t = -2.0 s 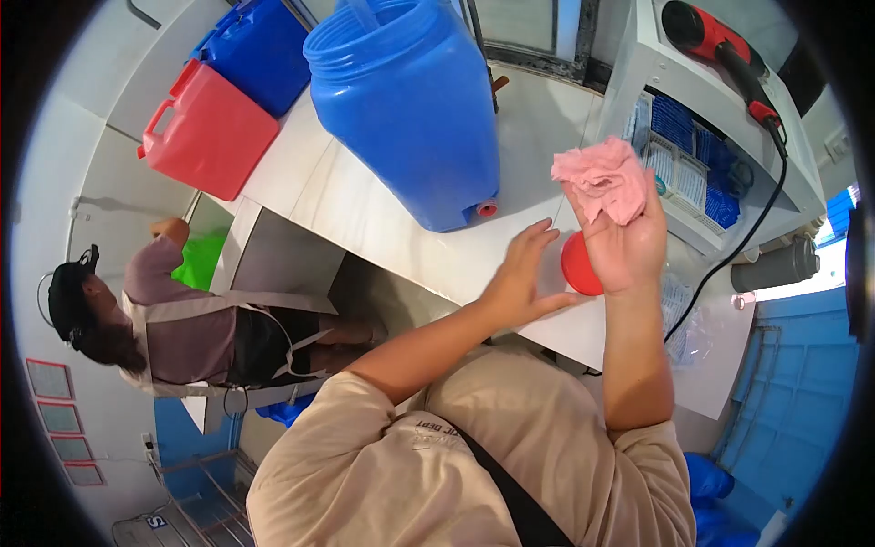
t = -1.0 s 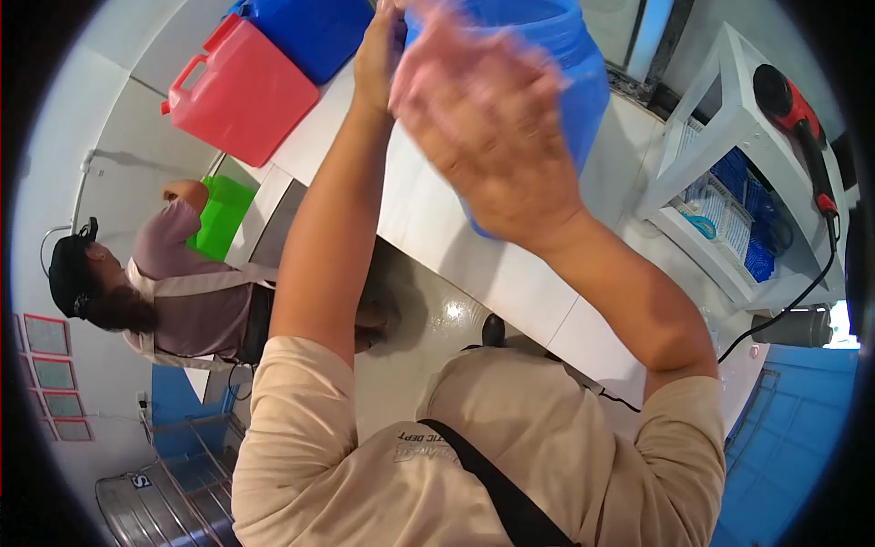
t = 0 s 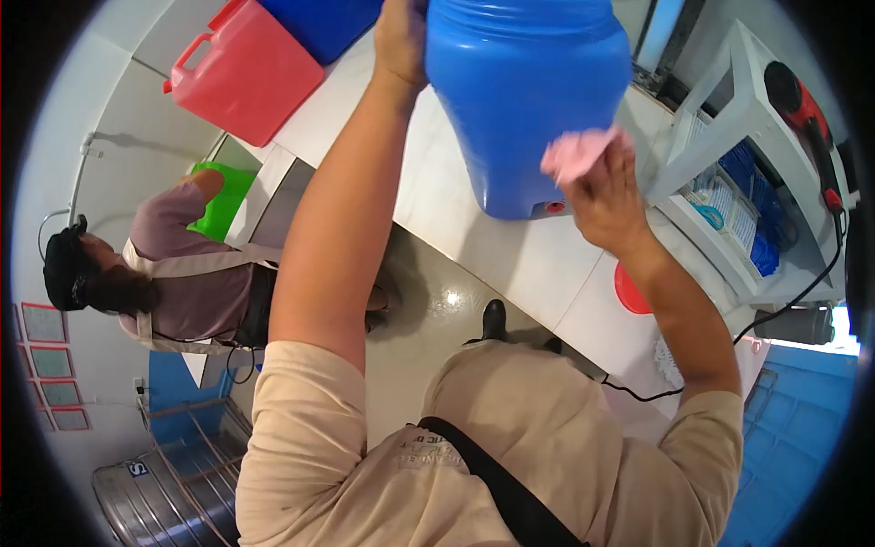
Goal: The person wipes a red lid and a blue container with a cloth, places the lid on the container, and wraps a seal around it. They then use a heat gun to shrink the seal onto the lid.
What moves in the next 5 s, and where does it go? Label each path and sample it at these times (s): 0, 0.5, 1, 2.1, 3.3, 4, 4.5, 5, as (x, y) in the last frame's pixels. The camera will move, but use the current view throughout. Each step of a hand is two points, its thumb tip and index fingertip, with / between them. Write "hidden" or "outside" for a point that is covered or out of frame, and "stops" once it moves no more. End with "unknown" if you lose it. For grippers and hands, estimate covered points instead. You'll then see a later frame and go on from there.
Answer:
pink cloth: (580, 153) (571, 183) (569, 204) outside (477, 153) (480, 59) (460, 95) (649, 201)
left hand: outside outside outside outside (408, 94)/(420, 63) (507, 80)/(454, 17) (455, 62)/(434, 28) (641, 224)/(662, 204)
right hand: (566, 185)/(551, 150) (595, 163)/(614, 128) (602, 135)/(574, 128) outside (593, 75)/(590, 60) (618, 76)/(603, 62) (636, 91)/(607, 70) (657, 211)/(610, 173)

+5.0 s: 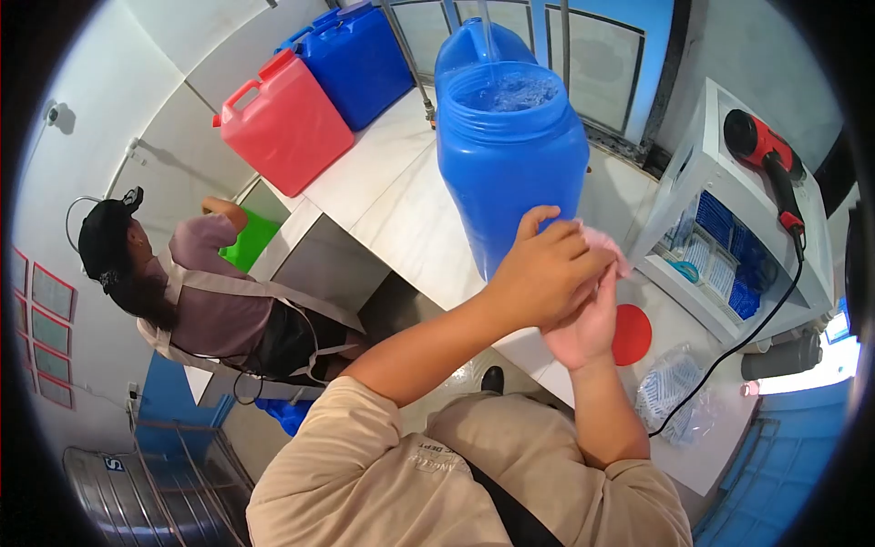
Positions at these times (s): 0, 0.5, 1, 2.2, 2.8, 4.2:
pink cloth: (599, 252) (598, 92) (604, 203) (831, 236) (809, 229) (817, 249)
red round lid: (628, 335) (628, 335) (628, 335) (637, 341) (588, 346) (516, 87)
left hand: (591, 270)/(605, 251) (498, 201)/(428, 143) (492, 204)/(421, 150) (622, 375)/(644, 323) (578, 382)/(588, 311) (494, 118)/(502, 90)
right hand: (610, 261)/(570, 233) (585, 83)/(562, 81) (587, 207)/(586, 198) (833, 236)/(833, 232) (823, 251)/(818, 221) (646, 330)/(640, 308)

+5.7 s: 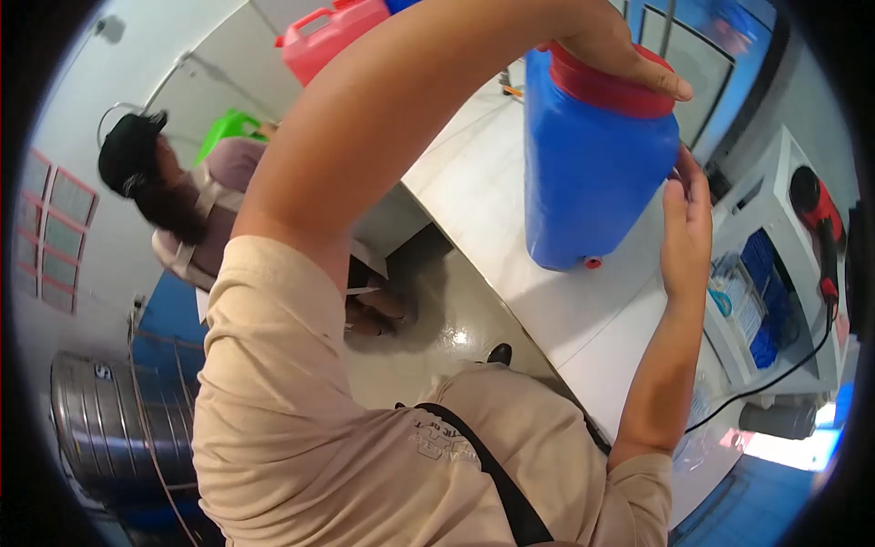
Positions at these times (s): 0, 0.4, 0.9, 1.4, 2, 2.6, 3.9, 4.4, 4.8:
red round lid: (611, 75) (629, 83) (635, 83) (621, 72) stops
bundle of printed seals: (732, 252) (732, 252) (732, 252) (732, 252) hidden hidden (654, 298) (639, 319) (618, 332)
thin rubber band: hidden hidden hidden hidden hidden hidden hidden (744, 448) (738, 371)
left hand: (682, 98)/(593, 44) (684, 126)/(673, 60) (710, 104)/(657, 65) (657, 61)/(609, 11) (546, 272)/(568, 132) (563, 329)/(582, 291) (686, 266)/(694, 270) (678, 315)/(681, 304) (654, 331)/(657, 320)
right hand: (674, 175)/(673, 146) (696, 264)/(698, 253) (724, 246)/(728, 244) (750, 251)/(756, 254) (719, 259)/(722, 249) (714, 263)/(716, 256) (642, 407)/(652, 398) (748, 453)/(759, 438) (742, 393)/(748, 381)

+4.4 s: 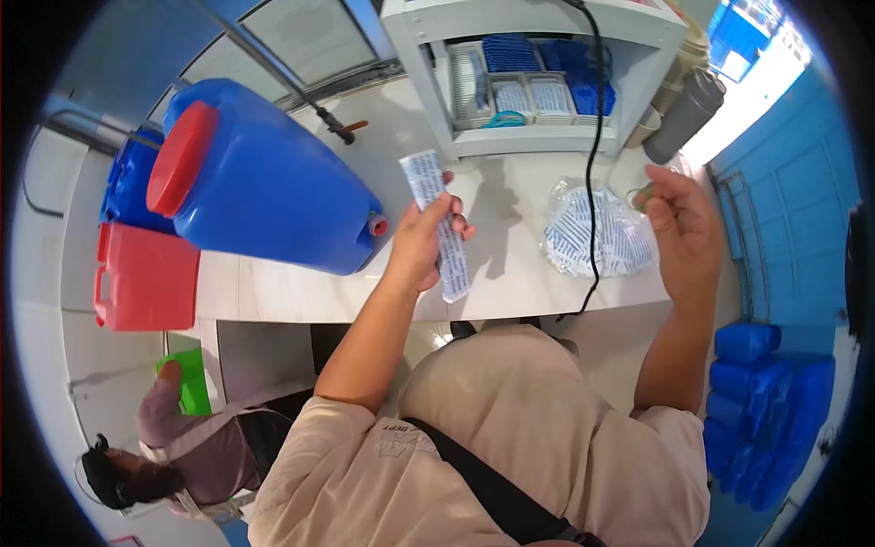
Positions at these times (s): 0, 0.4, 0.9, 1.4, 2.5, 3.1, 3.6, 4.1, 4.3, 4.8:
bundle of printed seals: (437, 226) (433, 254) (445, 245) (442, 235) (384, 265) (455, 151) (452, 82) (440, 86) stops
thin rubber band: (640, 200) (520, 167) (637, 185) stops
left hand: (442, 192)/(447, 177) (443, 225)/(447, 210) (448, 219)/(453, 201) (448, 212)/(456, 184) (408, 247)/(419, 222) (460, 194)/(434, 185) (398, 296)/(402, 272) (382, 305)/(391, 284) (390, 301)/(397, 274) (399, 229)/(342, 168)
right hand: (654, 196)/(648, 170) (551, 174)/(541, 159) (661, 170)/(661, 157) (484, 115)/(482, 104) (470, 89)/(471, 83) (480, 155)/(480, 139) (456, 80)/(472, 75) (462, 95)/(465, 94) (468, 57)/(469, 55) (422, 164)/(417, 149)

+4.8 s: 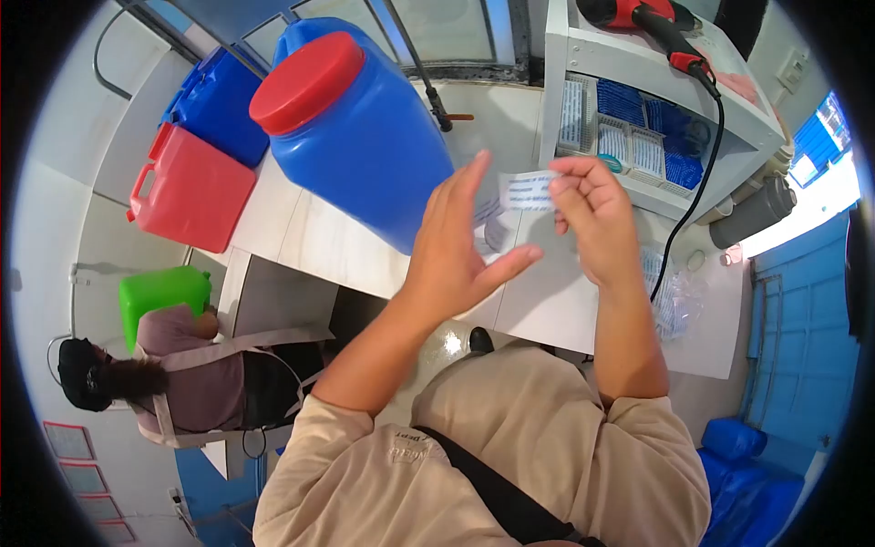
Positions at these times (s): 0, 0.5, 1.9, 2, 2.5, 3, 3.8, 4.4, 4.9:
red and black heat gun: (636, 12) (636, 12) (636, 12) (636, 12) (636, 12) (636, 12) hidden (721, 148) (607, 208)
printed shrink seal band: (520, 194) (501, 255) (267, 24) (287, 48) (281, 77) (308, 86) (314, 98) stops
left hand: (514, 234)/(486, 159) (422, 220)/(428, 42) (213, 49)/(215, 40) (241, 66)/(246, 58) (244, 112)/(248, 87) (311, 84)/(322, 12) (320, 101)/(350, 18) (319, 104)/(356, 31) (321, 100)/(356, 29)
right hand: (553, 183)/(549, 167) (558, 255)/(543, 242) outside (305, 19)/(326, 20) (287, 51)/(315, 49) outside (729, 9)/(704, 16) (713, 272)/(696, 167) (604, 305)/(612, 239)

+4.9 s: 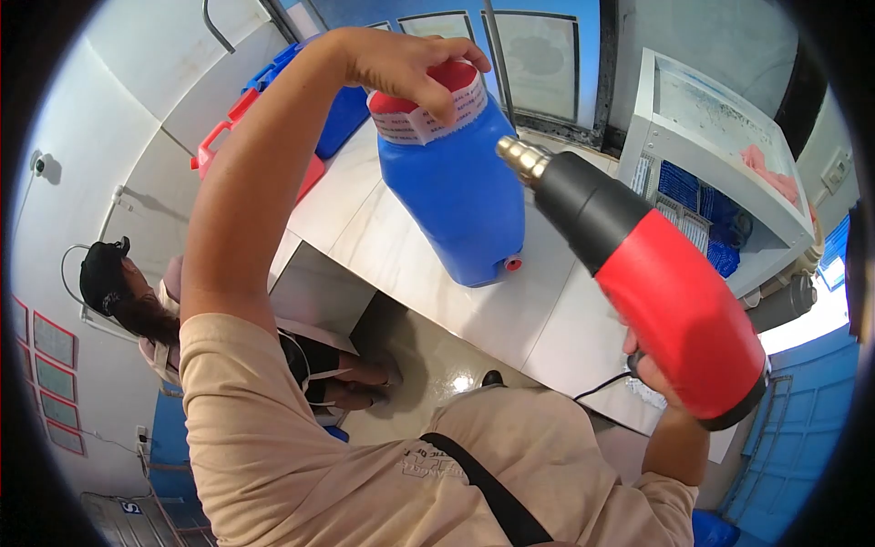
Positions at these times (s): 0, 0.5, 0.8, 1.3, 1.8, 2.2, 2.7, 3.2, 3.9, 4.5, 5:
red and black heat gun: (656, 273) (616, 268) (628, 260) (658, 218) (648, 221) (650, 205) (639, 229) (635, 199) (640, 167) (643, 191) (614, 234)
left hand: (444, 120)/(479, 66) (447, 121)/(477, 70) (454, 117)/(476, 71) (456, 97)/(476, 60) (446, 48)/(440, 56) (424, 39)/(427, 38) (364, 45)/(380, 51) (350, 51)/(377, 57) (373, 26)/(397, 39) (351, 40)/(381, 54) (323, 56)/(360, 60)
right hand: (639, 352)/(655, 300) (611, 331)/(604, 324) (609, 332)/(605, 314) (634, 318)/(631, 264) (643, 322)/(629, 265) (638, 308)/(617, 265) (631, 332)/(618, 279) (634, 311)/(611, 263) (666, 290)/(640, 225) (659, 295)/(637, 260) (622, 325)/(619, 286)

